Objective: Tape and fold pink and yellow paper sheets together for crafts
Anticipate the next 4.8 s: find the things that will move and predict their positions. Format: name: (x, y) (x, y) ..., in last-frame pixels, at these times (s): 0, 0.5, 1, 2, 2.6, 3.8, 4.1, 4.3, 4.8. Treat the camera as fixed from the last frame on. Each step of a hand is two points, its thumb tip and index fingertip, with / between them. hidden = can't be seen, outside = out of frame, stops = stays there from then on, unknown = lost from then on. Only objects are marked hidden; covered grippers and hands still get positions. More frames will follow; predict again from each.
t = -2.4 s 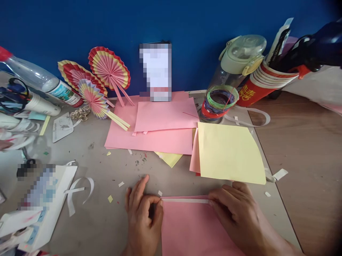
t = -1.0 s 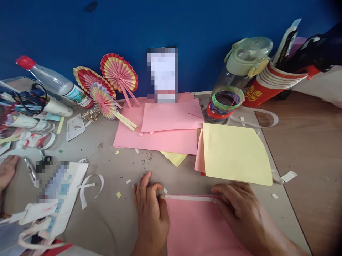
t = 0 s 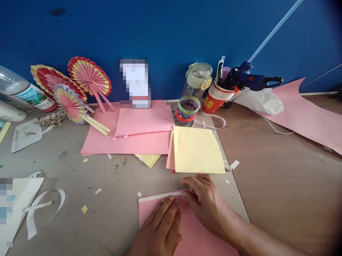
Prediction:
left hand: (178, 229)/(181, 212) (176, 226)/(181, 211) (177, 227)/(181, 211) (178, 226)/(180, 210) (178, 227)/(180, 210) (200, 240)/(189, 214) (200, 239)/(189, 215) (197, 235)/(191, 214) (197, 238)/(189, 214)
right hand: (190, 190)/(183, 188) (189, 189)/(181, 187) (189, 189)/(181, 188) (189, 190)/(181, 188) (190, 190)/(182, 188) (189, 191)/(177, 187) (187, 197)/(174, 192) (187, 204)/(172, 198) (189, 192)/(179, 189)

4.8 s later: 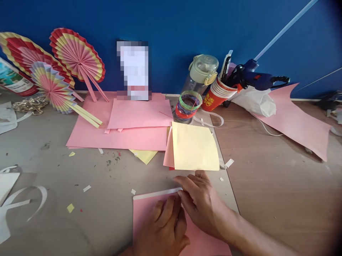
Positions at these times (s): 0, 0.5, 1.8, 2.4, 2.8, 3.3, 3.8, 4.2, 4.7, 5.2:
white tape backing strip: (158, 193) (157, 194) (157, 194) (157, 194) (157, 194) (157, 195) (158, 194) (158, 193) (149, 199) (149, 199)
left hand: (191, 234)/(183, 210) (190, 232)/(183, 211) (188, 228)/(182, 208) (188, 227)/(181, 208) (187, 228)/(183, 211) (187, 228)/(183, 210) (188, 229)/(183, 211) (187, 228)/(182, 209) (188, 231)/(182, 209) (189, 232)/(183, 207)
right hand: (185, 189)/(175, 187) (187, 187)/(179, 185) (186, 185)/(179, 183) (185, 186)/(179, 183) (187, 186)/(178, 181) (189, 187)/(178, 182) (191, 186)/(181, 182) (190, 185)/(182, 183) (196, 183)/(189, 183) (215, 199)/(199, 193)

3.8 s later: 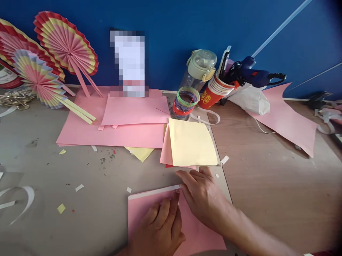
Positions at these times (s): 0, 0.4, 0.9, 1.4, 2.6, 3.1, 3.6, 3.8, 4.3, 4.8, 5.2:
pink paper sheet with taped edge: (183, 220) (183, 220) (183, 220) (183, 220) (183, 220) (183, 220) (172, 223) (175, 231) outside outside outside
white tape backing strip: (154, 191) (154, 190) (145, 197) (145, 197) (145, 197) (145, 197) (125, 204) (124, 208) (175, 206) (178, 187) (191, 184)
left hand: (184, 225)/(179, 207) (183, 224)/(179, 206) (184, 227)/(179, 206) (185, 228)/(179, 204) (182, 229)/(177, 197) (180, 227)/(177, 192) (162, 194)/(165, 191) (159, 196)/(166, 197) (153, 197)/(165, 191) (182, 207)/(192, 208) (178, 207)/(188, 209)
right hand: (188, 183)/(177, 179) (187, 182)/(179, 180) (193, 180)/(185, 180) (210, 195)/(195, 190) (199, 188)/(184, 190) (199, 188)/(184, 188) (195, 188)/(182, 189) (195, 194)/(179, 193) (188, 199)/(183, 203) (191, 209)/(188, 203) (188, 205)/(182, 207)

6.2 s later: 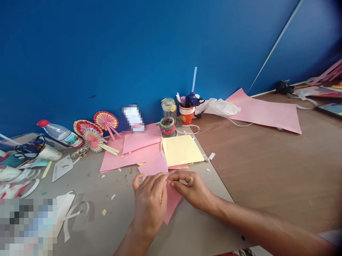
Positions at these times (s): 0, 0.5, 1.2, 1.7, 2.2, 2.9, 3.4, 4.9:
pink paper sheet with taped edge: (168, 192) (168, 192) (170, 193) (169, 193) (169, 194) (167, 195) (167, 196) (179, 204)
white tape backing strip: (165, 163) (165, 163) (163, 165) (163, 164) (164, 165) (163, 166) (163, 167) (121, 191)
left hand: (160, 180)/(169, 178) (161, 178)/(169, 179) (162, 182)/(170, 180) (163, 180)/(170, 183) (162, 180)/(170, 183) (163, 180)/(167, 184) (161, 179)/(165, 184) (109, 196)/(111, 199)
right hand: (172, 182)/(164, 184) (172, 181)/(164, 184) (172, 182)/(165, 186) (174, 183)/(165, 185) (174, 183)/(165, 186) (173, 181)/(166, 183) (175, 183)/(167, 186) (192, 174)/(190, 180)

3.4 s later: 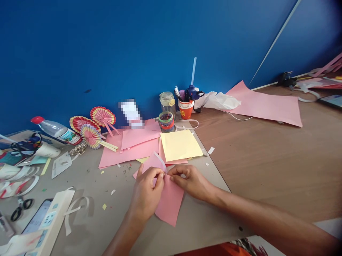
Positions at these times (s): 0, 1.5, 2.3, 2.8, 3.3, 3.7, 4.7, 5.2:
pink paper sheet with taped edge: (166, 191) (181, 199) stops
white tape backing strip: (161, 162) (119, 187) (106, 196) stops
square yellow paper sheet: (180, 145) (180, 145) (180, 145) (180, 145) (180, 145) (177, 144) (186, 126) (221, 118)
left hand: (160, 174)/(164, 179) (109, 192)/(110, 195) (113, 192)/(118, 180) (129, 196)/(143, 189) (141, 185)/(145, 182) (146, 181)/(151, 177) (151, 174)/(155, 174) (147, 173)/(151, 173)
right hand: (174, 177)/(166, 181) (191, 169)/(189, 175) (194, 168)/(193, 174) (193, 168)/(192, 173) (190, 168)/(192, 174) (185, 158)/(178, 150) (204, 123)/(201, 128) (244, 114)/(242, 117)

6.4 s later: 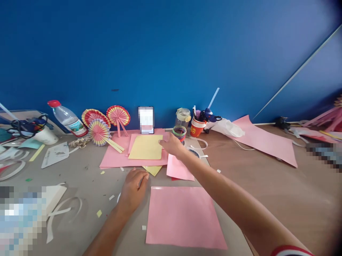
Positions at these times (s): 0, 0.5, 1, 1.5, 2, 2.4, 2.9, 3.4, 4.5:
square yellow paper sheet: (146, 147) (147, 147) (145, 148) (148, 160) (143, 151) stops
creased rectangular yellow paper: (153, 170) (153, 170) (153, 170) (153, 170) (151, 171) (149, 168) (158, 162) (167, 173) (173, 206)
left hand: (146, 176)/(149, 178) (147, 175)/(150, 176) (128, 173)/(132, 163) (129, 164)/(128, 156) (133, 162)/(135, 156) (129, 161)/(132, 159) (138, 172)/(144, 162) (148, 174)/(148, 175) (155, 189)/(157, 193)
right hand: (160, 139)/(161, 136) (187, 168)/(181, 168) (161, 160)/(159, 160) (167, 164)/(165, 168) (162, 173)/(160, 175) (163, 163)/(161, 167) (178, 156)/(179, 160) (186, 174)/(189, 180) (192, 194)/(188, 190)

